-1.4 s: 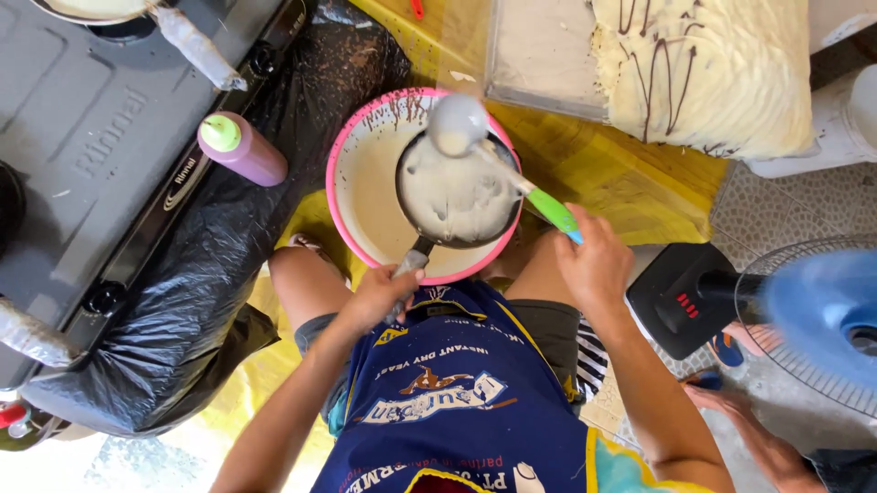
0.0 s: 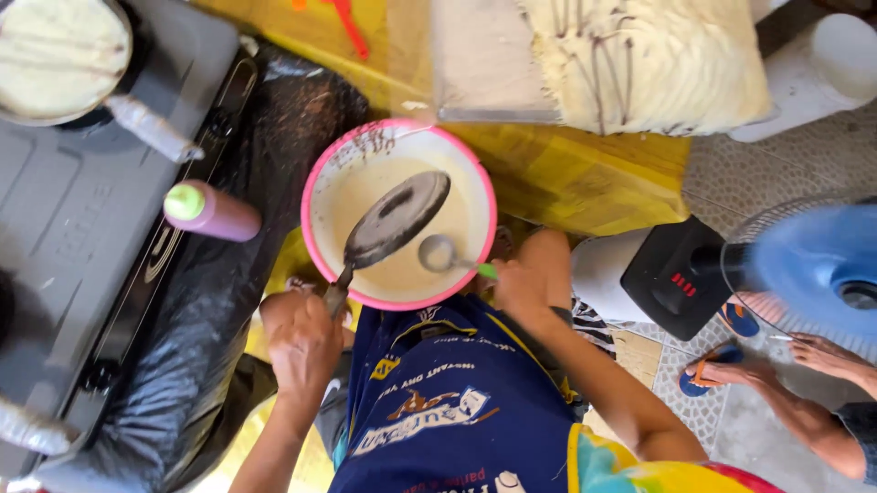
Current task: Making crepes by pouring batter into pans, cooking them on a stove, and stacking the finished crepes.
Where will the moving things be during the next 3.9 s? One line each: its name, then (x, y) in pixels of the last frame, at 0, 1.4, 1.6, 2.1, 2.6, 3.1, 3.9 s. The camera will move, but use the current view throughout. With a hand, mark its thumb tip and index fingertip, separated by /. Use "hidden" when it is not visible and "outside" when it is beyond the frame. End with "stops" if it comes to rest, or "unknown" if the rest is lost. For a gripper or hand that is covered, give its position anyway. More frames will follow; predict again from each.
black frying pan with wrapped handle: (396, 219) (219, 94) (77, 38) (74, 80) stops
black frying pan with wrapped handle: (58, 55) outside outside (434, 54) outside outside (39, 326)
left hand: (348, 307)/(321, 325) (264, 184)/(277, 204) (167, 107)/(193, 122) (104, 105)/(167, 119) (371, 257)/(398, 263) (391, 264)/(410, 269) (232, 390)/(231, 393)
right hand: (494, 299)/(493, 266) (99, 37)/(111, 66) (277, 3)/(257, 24) (509, 153)/(504, 165) (647, 78)/(651, 30) (657, 22)/outside (216, 257)/(226, 170)

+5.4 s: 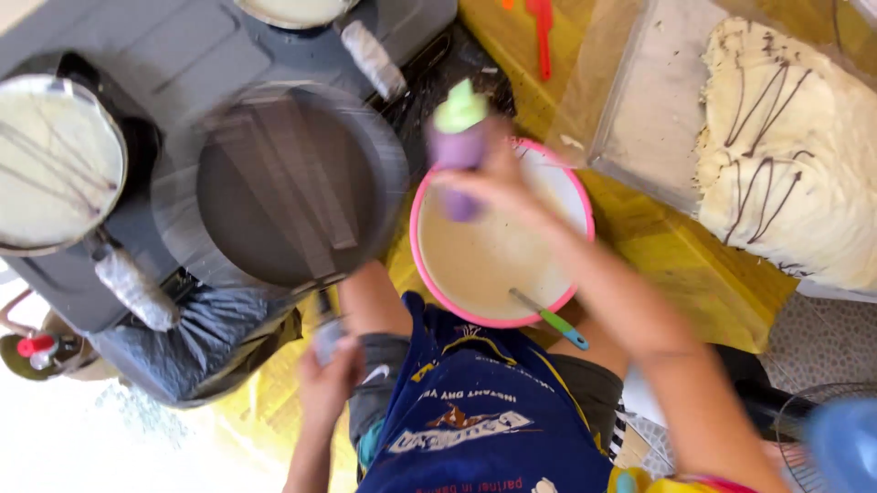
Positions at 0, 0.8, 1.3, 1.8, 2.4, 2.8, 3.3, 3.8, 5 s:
black frying pan with wrapped handle: (285, 189) (440, 217) (470, 203) (481, 196) (471, 174) (525, 202) (527, 236) (528, 229) (508, 216)
metal ladle with green handle: (548, 318) (540, 305) (604, 280) (583, 257) (595, 228) (579, 258) (604, 248) (621, 243) hidden
purple squeeze bottle with green cap: (460, 151) (345, 163) stops
left hand: (351, 339)/(350, 360) (424, 333)/(410, 362) (441, 288)/(408, 293) (456, 275)/(445, 299) (466, 294)/(472, 311) (497, 274)/(493, 303) (491, 314)/(478, 327) (489, 313)/(474, 328) (445, 300)/(427, 302)
right hand: (435, 180)/(469, 123) (544, 315)/(554, 323) (651, 314)/(648, 299) (638, 316)/(636, 287) (651, 297)/(654, 266) (626, 318)/(632, 290) (636, 311)/(645, 287) (650, 306)/(662, 286) (407, 297)/(403, 285)

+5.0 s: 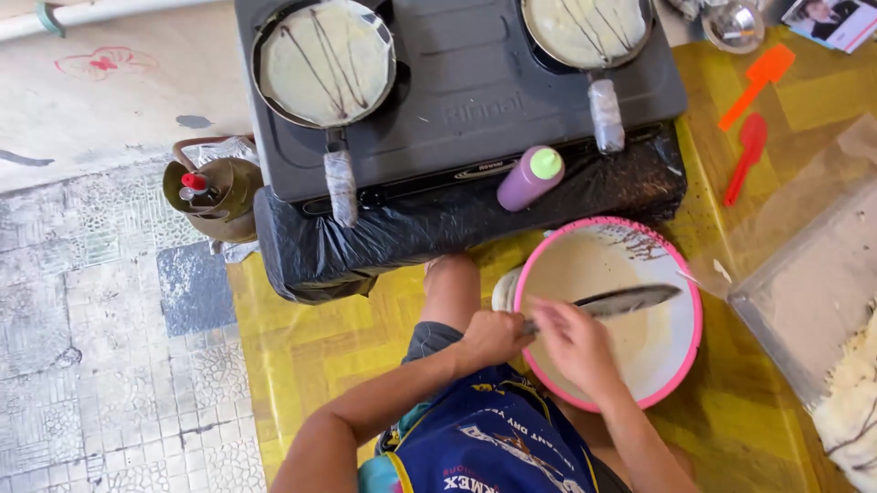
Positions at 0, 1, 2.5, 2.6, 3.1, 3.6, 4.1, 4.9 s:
black frying pan with wrapped handle: (619, 301) (328, 72) (367, 81) stops
black frying pan with wrapped handle: (325, 63) (591, 135) (802, 222) (635, 173) (338, 193) (521, 262) (608, 333) (319, 149)
purple squeeze bottle with green cap: (530, 178) (530, 178) (530, 178) (530, 178) (530, 180) (623, 359) (692, 399) (514, 179)
left hand: (533, 339)/(514, 331) (343, 154)/(356, 177) (575, 350)/(574, 331) (609, 374)/(608, 321) (385, 338)/(386, 339) (491, 365)/(474, 371) (551, 408)/(533, 404) (396, 335)/(390, 332)
right hand: (529, 316)/(528, 304) (644, 330)/(601, 285) (792, 364)/(759, 360) (691, 339)/(634, 339) (501, 202)/(570, 171) (590, 373)/(620, 330) (661, 410)/(703, 407) (487, 197)/(531, 167)

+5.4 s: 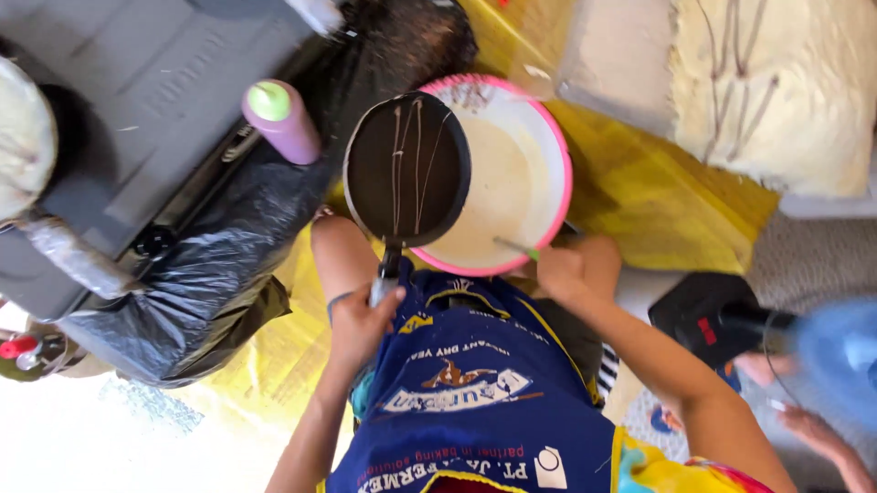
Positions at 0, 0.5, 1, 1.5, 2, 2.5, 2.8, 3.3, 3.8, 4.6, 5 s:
black frying pan with wrapped handle: (312, 12) (312, 12) (312, 12) (312, 12) (312, 12) (312, 12) (312, 12) (312, 12) (312, 12) (312, 12) outside
black frying pan with wrapped handle: (407, 170) (453, 169) (461, 159) (439, 148) (488, 142) (509, 178) (513, 168) (510, 178) (487, 162) (475, 156) (469, 160)
metal ladle with green handle: (526, 251) (578, 223) (541, 201) (552, 155) (534, 190) (554, 176) (571, 181) (570, 176) (546, 235) (546, 258) (546, 258)
left hand: (404, 292)/(389, 316) (412, 252)/(382, 260) (428, 234)/(423, 255) (419, 247)/(431, 268) (461, 223)/(465, 248) (471, 256)/(457, 272) (470, 258)/(461, 276) (463, 258)/(455, 279) (413, 243)/(395, 253) (412, 241)/(399, 243) (449, 245)/(442, 272)
right hand: (540, 259)/(546, 268) (611, 249)/(620, 237) (595, 252)/(592, 224) (604, 216)/(601, 186) (588, 240)/(582, 216) (583, 230)/(592, 206) (610, 243)/(621, 218) (601, 232)/(613, 210) (570, 262)/(571, 249) (558, 174)/(558, 168) outside

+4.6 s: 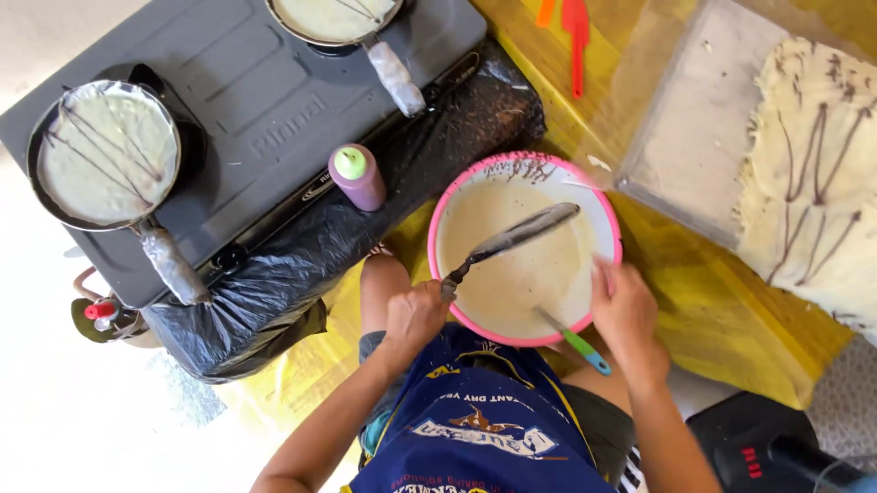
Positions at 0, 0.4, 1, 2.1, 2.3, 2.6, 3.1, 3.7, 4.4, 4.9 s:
black frying pan with wrapped handle: (333, 14) outside (629, 24) outside outside (818, 44) (238, 169) (400, 248) (503, 267) (238, 218)
black frying pan with wrapped handle: (522, 233) (515, 238) outside outside stops
purple squeeze bottle with green cap: (358, 177) (358, 177) (358, 177) (358, 177) (358, 177) (358, 177) (358, 177) (500, 298) (597, 349) (390, 169)
left hand: (447, 300)/(435, 299) (480, 312)/(468, 337) (389, 49)/(402, 73) (476, 285)/(500, 301) (520, 288)/(539, 304) (540, 289)/(545, 276) (358, 312)/(349, 310) (399, 352)/(385, 373) (464, 354)/(448, 368) (298, 367)/(297, 380)
right hand: (598, 271)/(599, 264) (396, 43)/(377, 80) (666, 189)/(630, 178) (854, 277)/outside outside (765, 180)/(804, 149) (407, 230)/(413, 229) (461, 329)/(489, 272) (551, 359)/(587, 327) (366, 197)/(393, 151)

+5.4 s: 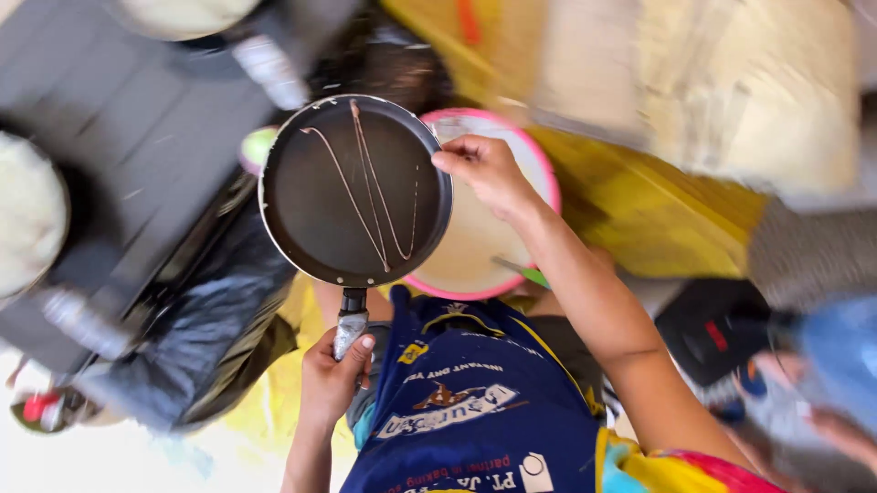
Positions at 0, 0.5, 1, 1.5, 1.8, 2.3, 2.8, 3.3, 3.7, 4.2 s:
black frying pan with wrapped handle: (356, 192) (526, 214) (614, 280) (511, 208) (420, 200) (430, 201) (457, 191) (429, 182) (446, 141) (502, 212)
metal ladle with green handle: (523, 271) (523, 271) (523, 271) (523, 271) (529, 268) (552, 234) (525, 219) (529, 178) (531, 205) (544, 206)
left hand: (370, 338)/(363, 351) (482, 335)/(462, 356) (541, 368)/(524, 371) (474, 317)/(455, 336) (410, 309)/(390, 334) (405, 297)/(375, 314) (420, 266)/(411, 287) (401, 267)/(409, 290) (444, 255)/(448, 270) (468, 269)/(453, 290)
right hand: (435, 159)/(435, 156) (635, 371)/(636, 340) (672, 294)/(672, 292) (634, 353)/(664, 336) (526, 288)/(547, 253) (598, 260)/(598, 244) (592, 265)/(588, 242) (596, 235)/(590, 208) (614, 267)/(602, 242) (591, 262)/(596, 235)

